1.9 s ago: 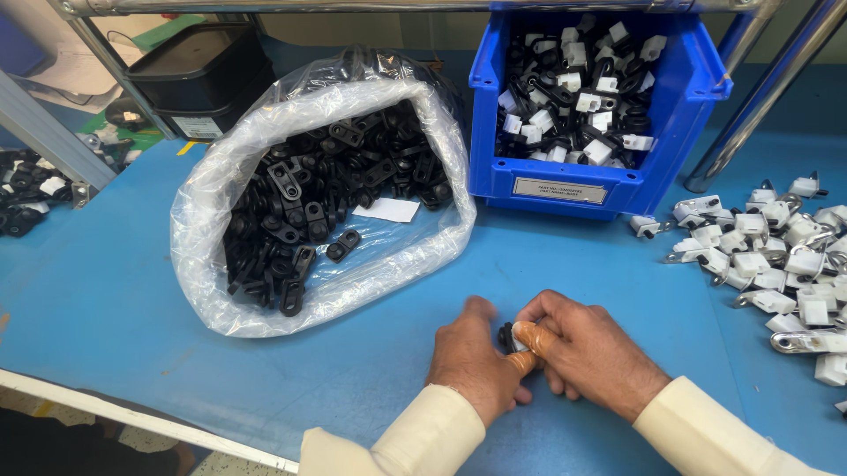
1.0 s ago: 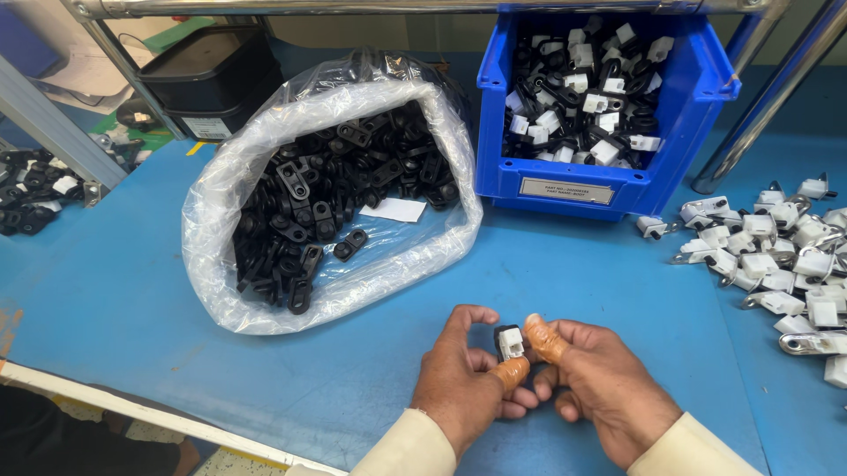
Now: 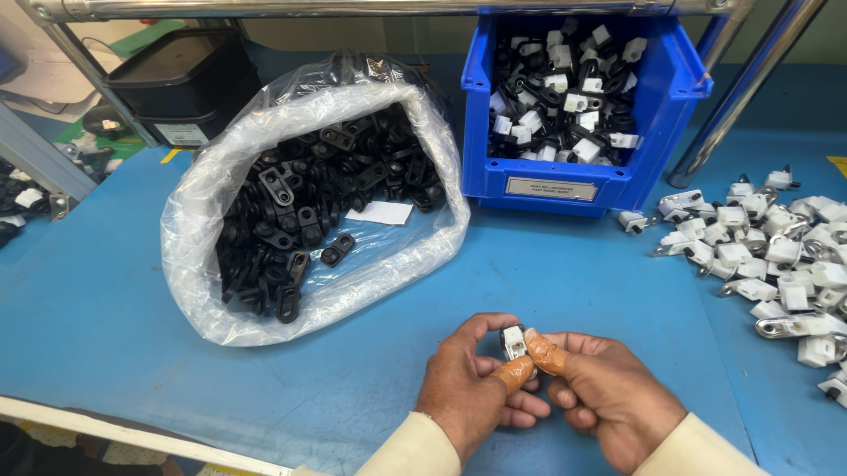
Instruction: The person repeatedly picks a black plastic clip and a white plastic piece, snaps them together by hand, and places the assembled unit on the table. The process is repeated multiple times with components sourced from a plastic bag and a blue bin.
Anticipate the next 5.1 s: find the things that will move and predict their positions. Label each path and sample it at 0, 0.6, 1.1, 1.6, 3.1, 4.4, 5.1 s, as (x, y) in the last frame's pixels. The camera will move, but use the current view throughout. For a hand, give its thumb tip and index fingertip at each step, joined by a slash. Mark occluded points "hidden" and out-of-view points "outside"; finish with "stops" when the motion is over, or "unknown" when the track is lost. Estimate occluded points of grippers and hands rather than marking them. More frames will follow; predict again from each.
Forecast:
black clip and white piece assembly: (513, 342) (522, 342) (526, 346) (536, 348) (557, 340) (595, 340) (582, 342)
left hand: (527, 363)/(516, 327) (532, 366)/(522, 325) (532, 375)/(525, 333) (545, 373)/(531, 334) (572, 356)/(546, 330) (584, 351)/(585, 354) (566, 329)/(586, 353)
right hand: (540, 338)/(533, 356) (539, 335)/(538, 363) (549, 346)/(540, 372) (559, 350)/(552, 375) (593, 348)/(577, 360) (611, 339)/(598, 356) (610, 331)/(594, 345)

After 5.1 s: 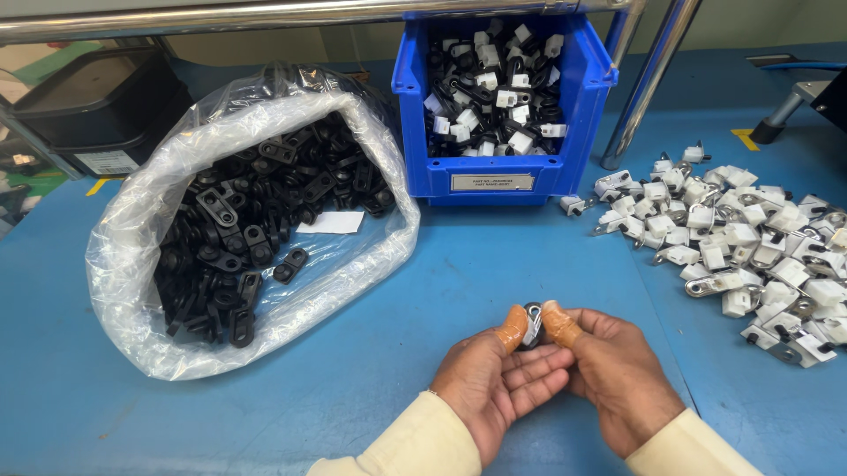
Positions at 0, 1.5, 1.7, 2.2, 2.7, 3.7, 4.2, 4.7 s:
black clip and white piece assembly: (532, 324) (525, 337) (520, 345) (527, 346) (526, 345) (522, 181) (540, 89) (540, 89)
left hand: (515, 313)/(536, 333) (536, 334)/(521, 333) (534, 340)/(522, 342) (541, 346)/(529, 347) (539, 348)/(529, 346) (443, 355)/(438, 326) (349, 332)/(352, 319) (373, 313)/(373, 300)
right hand: (556, 310)/(544, 325) (560, 319)/(546, 337) (548, 319)/(540, 337) (561, 311)/(541, 331) (578, 345)/(573, 319) (516, 180)/(515, 172) (662, 307)/(670, 293) (697, 282)/(719, 272)

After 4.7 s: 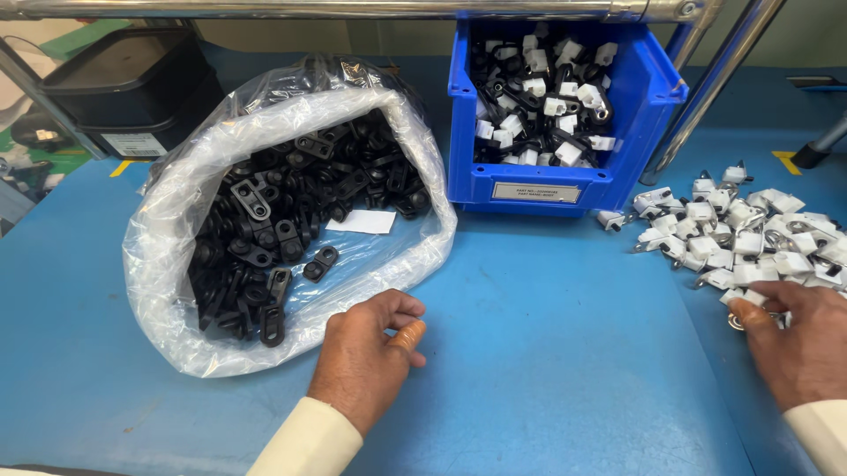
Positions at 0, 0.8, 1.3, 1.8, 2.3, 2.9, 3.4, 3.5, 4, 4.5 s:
black plastic clip: (320, 263) (322, 256) (494, 355) (563, 376) (571, 381) (565, 361) (588, 361) (589, 360) (588, 376) (592, 379)
white plastic piece with metal tab: (757, 315) (651, 331) (593, 346) (606, 331) (593, 362) (603, 366) (620, 362) stops
left hand: (423, 325)/(421, 311) (313, 270)/(313, 246) (478, 343)/(480, 340) (562, 347)/(543, 356) (567, 375)/(546, 370) (575, 377)/(552, 368) (585, 363)/(570, 339) (593, 360)/(581, 340) (601, 351)/(576, 359) (591, 372)/(579, 369)
right hand: (742, 309)/(765, 300) (660, 345)/(667, 318) (583, 357)/(592, 325) (599, 341)/(612, 317) (591, 371)/(594, 346) (598, 379)/(606, 343) (619, 372)/(611, 351) (623, 372)/(616, 348) (621, 370)/(624, 345) (615, 371)/(624, 344)

